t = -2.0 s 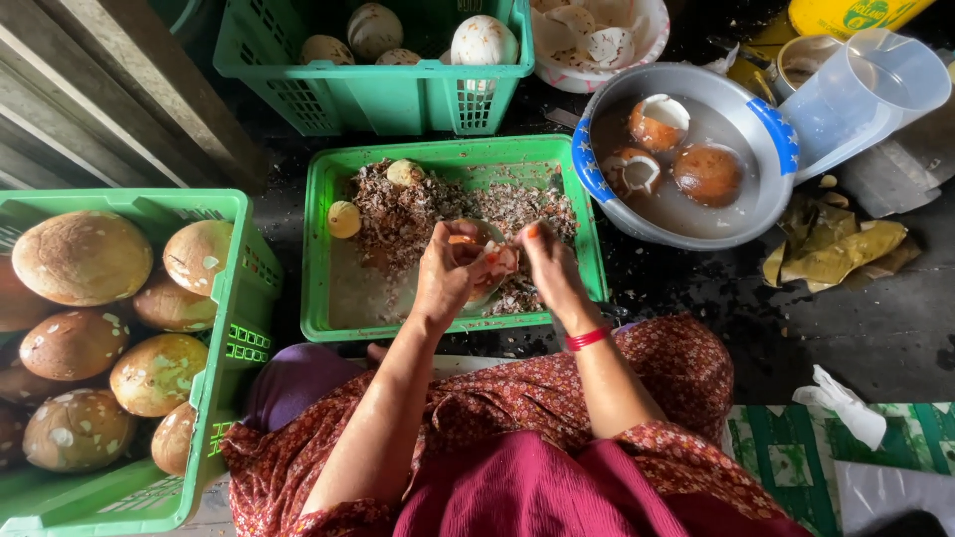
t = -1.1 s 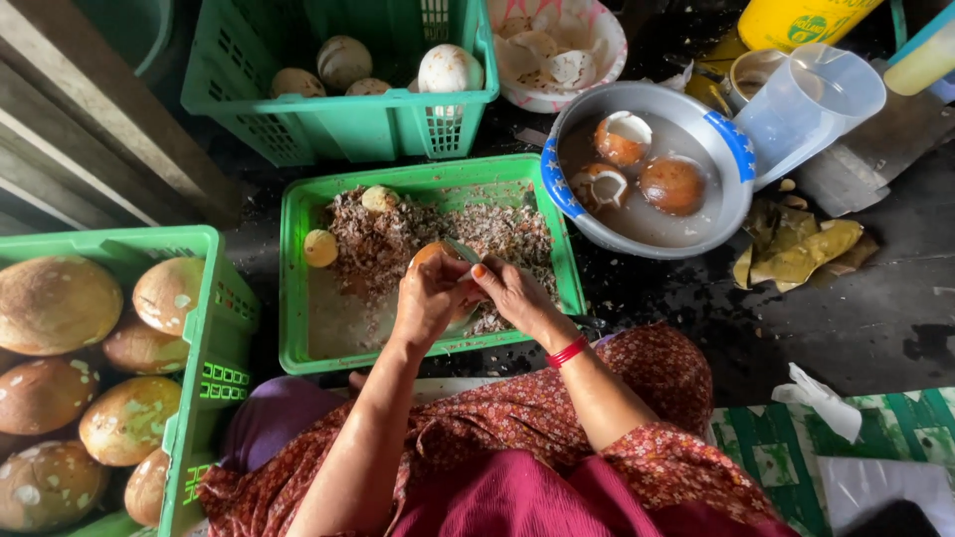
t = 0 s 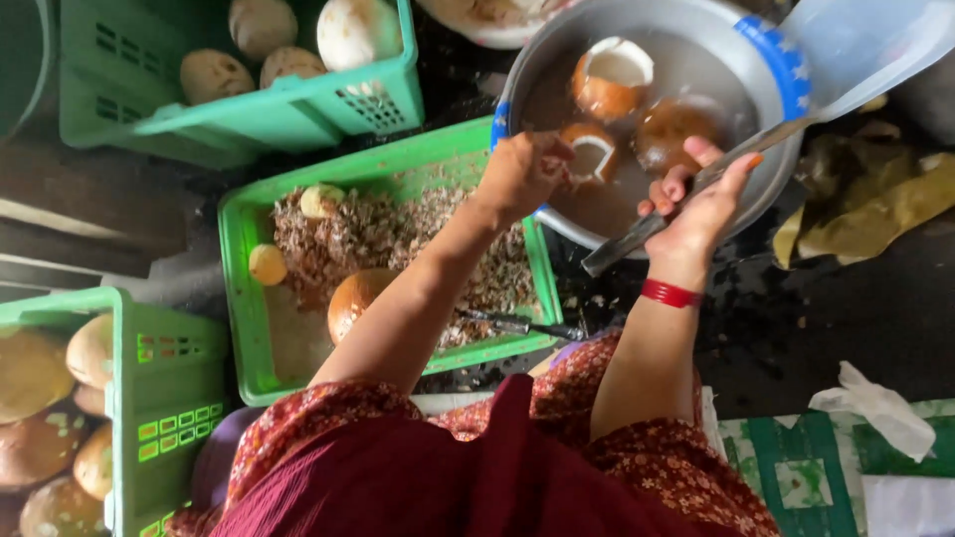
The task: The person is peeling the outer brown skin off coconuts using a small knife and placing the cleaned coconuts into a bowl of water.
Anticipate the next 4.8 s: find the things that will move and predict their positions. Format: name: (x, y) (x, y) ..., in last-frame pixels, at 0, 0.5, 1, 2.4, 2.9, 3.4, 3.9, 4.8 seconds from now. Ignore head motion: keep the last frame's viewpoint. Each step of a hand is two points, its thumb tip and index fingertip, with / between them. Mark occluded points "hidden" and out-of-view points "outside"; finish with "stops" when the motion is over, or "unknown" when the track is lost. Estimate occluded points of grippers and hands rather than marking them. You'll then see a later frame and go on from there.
small knife: (689, 191) (743, 208) (727, 196) (738, 199) (734, 211) (553, 295) (482, 296) (351, 297)
small piece of coconut flesh: hidden hidden hidden hidden (615, 187) (496, 169) (379, 263) (385, 294)
left hand: (570, 169)/(576, 153) (661, 232)/(643, 216) (658, 173)/(634, 165) (619, 205)/(603, 191) (622, 194)/(622, 176) (490, 187)/(489, 159) (374, 272)/(383, 238) (388, 290)/(399, 281)
right hand: (764, 159)/(695, 142) (824, 172)/(743, 158) (792, 160)/(724, 155) (793, 170)/(734, 164) (784, 157)/(763, 158) (520, 191)/(501, 228) (375, 312)/(404, 227) (334, 326)/(372, 296)

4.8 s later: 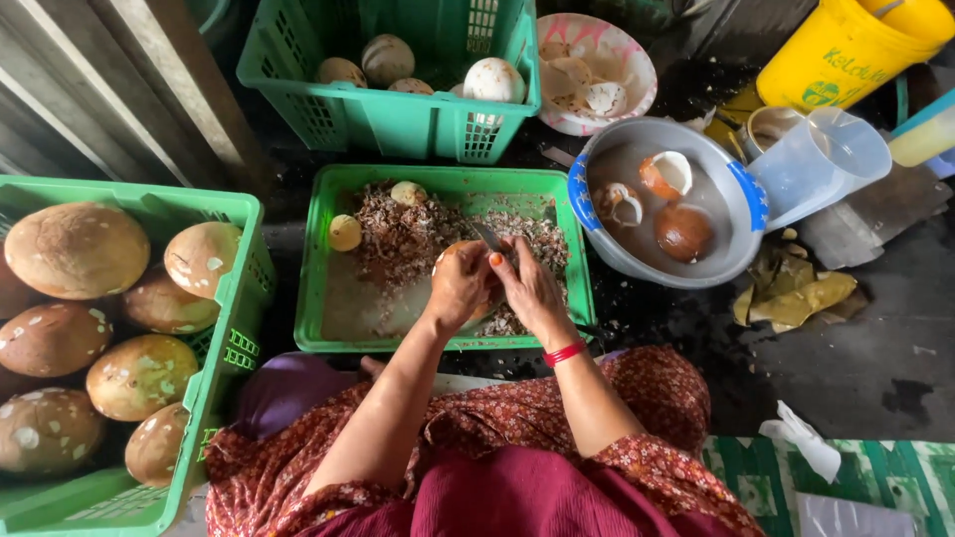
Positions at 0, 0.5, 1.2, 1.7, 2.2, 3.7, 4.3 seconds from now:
small knife: (494, 243) (529, 285) (500, 239) (504, 267) (498, 269) hidden (504, 252)
left hand: (495, 259)/(498, 257) (498, 259)/(502, 246) (496, 259)/(500, 249) (511, 279)/(504, 238) (497, 270)/(506, 252) stops
right hand: (488, 257)/(497, 253) (539, 230)/(510, 247) (494, 248)/(502, 262) (508, 267)/(507, 232) (494, 278)/(508, 232) (503, 255)/(514, 265) (500, 261)/(501, 260)

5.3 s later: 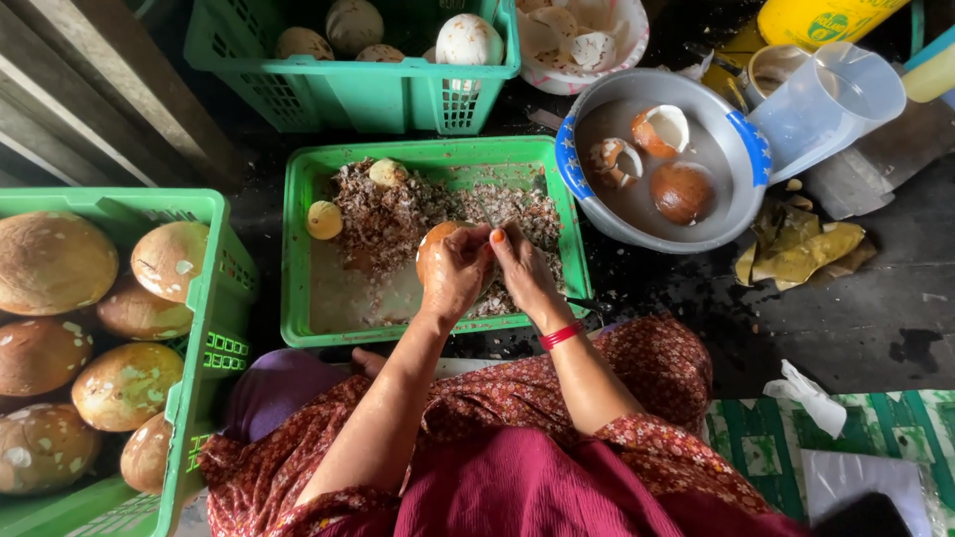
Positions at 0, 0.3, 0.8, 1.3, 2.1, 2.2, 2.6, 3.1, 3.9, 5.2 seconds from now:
small knife: (521, 292) (530, 308) (533, 311) (487, 237) (505, 284) (486, 242) (483, 234) (491, 224) hidden (485, 240)
left hand: (495, 251)/(496, 235) (498, 251)/(499, 237) (492, 251)/(494, 236) (487, 244)/(486, 238) (500, 262)/(484, 212) (496, 258)/(480, 209) (492, 252)/(492, 244) (504, 260)/(502, 235) (500, 259)/(498, 233) (501, 252)/(500, 255)
right hand: (487, 229)/(483, 241) (502, 224)/(493, 246) (526, 217)/(506, 231) (489, 251)/(493, 237) (499, 239)/(496, 213) (489, 248)/(499, 208) (489, 247)/(495, 224) (494, 244)/(498, 245) (493, 230)/(491, 251) (490, 256)/(495, 239)

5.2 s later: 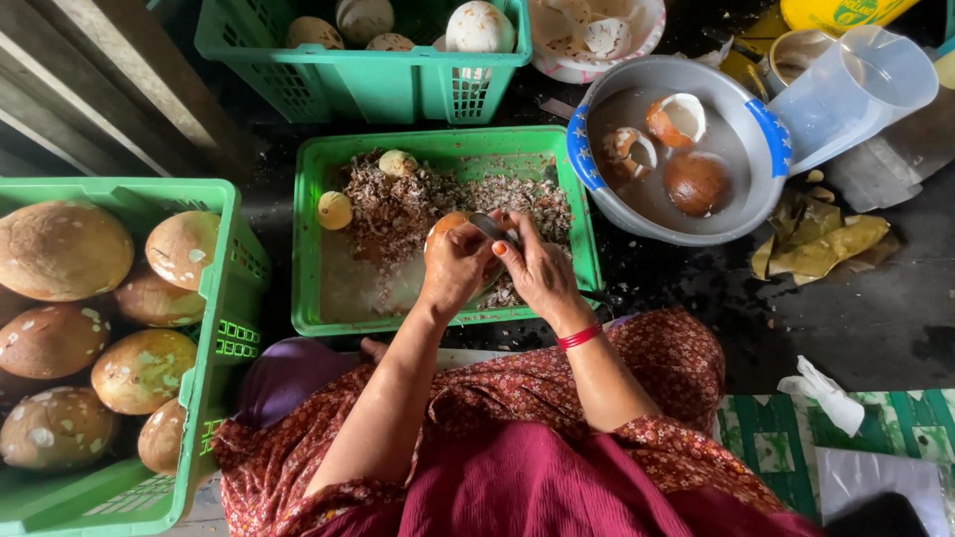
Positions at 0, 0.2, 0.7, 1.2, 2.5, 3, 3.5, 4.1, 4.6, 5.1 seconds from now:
small knife: (492, 230) (494, 232) (521, 218) (503, 237) (492, 243) (492, 244) (496, 235) (492, 235) (500, 220) (493, 233)
left hand: (508, 242)/(508, 244) (506, 248)/(507, 253) (503, 240)/(517, 227) (503, 247)/(494, 212) (499, 226)/(495, 220) (502, 234)/(494, 226) (487, 241)/(490, 234) (488, 242)/(496, 225) stops
right hand: (497, 245)/(503, 228) (498, 247)/(509, 234) (516, 230)/(513, 223) (502, 249)/(504, 227) (489, 254)/(500, 213) (493, 255)/(504, 220) (491, 248)/(508, 242) (495, 250)/(507, 242) (494, 231)/(506, 254) (494, 250)/(502, 239)

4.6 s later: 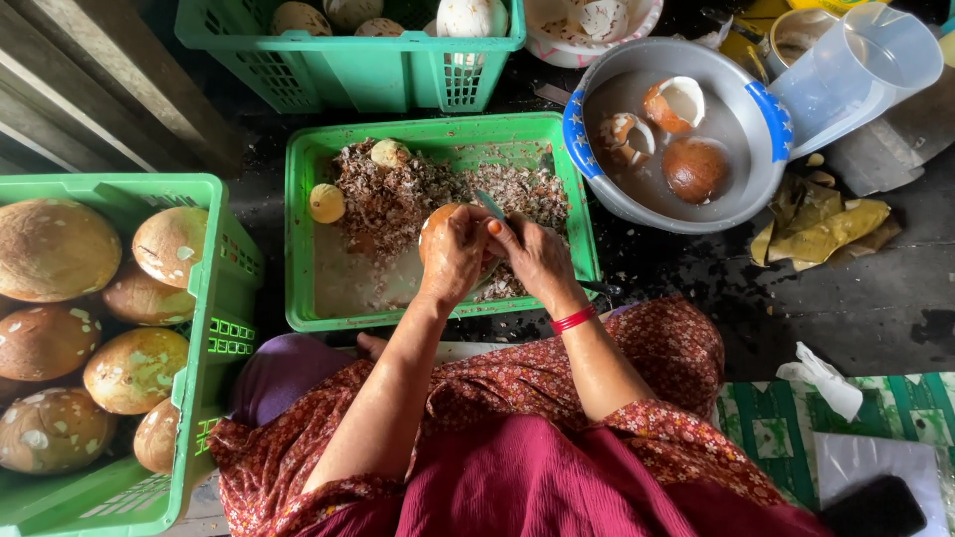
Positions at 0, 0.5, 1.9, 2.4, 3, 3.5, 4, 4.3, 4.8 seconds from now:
small knife: (494, 210) (486, 224) (493, 212) (500, 222) (492, 213) (530, 293) (489, 224) stops
small piece of coconut flesh: (486, 234) (487, 241) (486, 237) (494, 233) (488, 235) (492, 212) (498, 219) (495, 228) (489, 237)
left hand: (492, 226)/(495, 221) (486, 228)/(490, 217) (495, 236)/(498, 227) (488, 230)/(496, 218) (493, 233)/(499, 224) (499, 227)/(489, 194) (500, 233)/(503, 202) (500, 243)/(500, 235) (505, 244)/(504, 243)
right hand: (488, 222)/(502, 245) (487, 242)/(496, 230) (487, 227)/(502, 235) (504, 221)/(506, 244) (493, 224)/(503, 246) (514, 225)/(504, 204) (490, 239)/(508, 200) (489, 237)/(500, 214) (495, 236)/(505, 231)

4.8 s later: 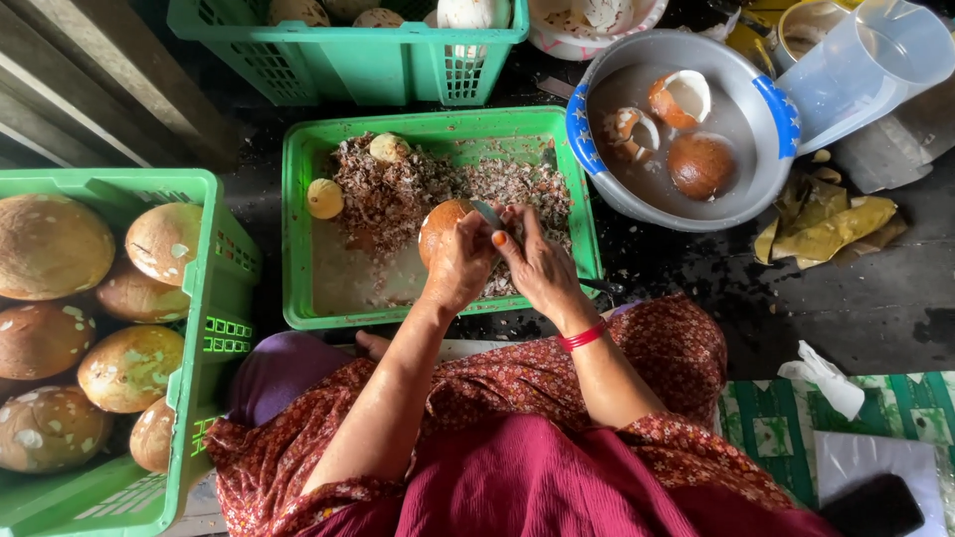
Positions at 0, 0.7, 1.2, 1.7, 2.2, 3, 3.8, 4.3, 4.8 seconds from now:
small knife: (491, 219) (524, 261) (489, 228) (491, 224) (509, 208) (563, 168) (704, 212) (682, 194) (733, 153)
small piece of coconut flesh: (489, 233) (494, 216) (496, 220) (491, 236) (502, 237) (498, 225) (572, 92) (608, 26) hidden
left hand: (505, 240)/(505, 238) (497, 227)/(493, 193) (500, 242)/(508, 233) (499, 235)/(499, 243) (489, 232)/(501, 212) (493, 216)/(505, 195) (609, 163)/(591, 169) (635, 45)/(621, 50) (644, 166)/(648, 129)
right hand: (495, 232)/(505, 226) (505, 228)/(504, 210) (491, 244)/(501, 214) (490, 242)/(501, 233) (527, 217)/(517, 227) (560, 190)/(563, 182) (634, 187)/(632, 193) (687, 175)/(676, 181) (750, 138)/(736, 136)

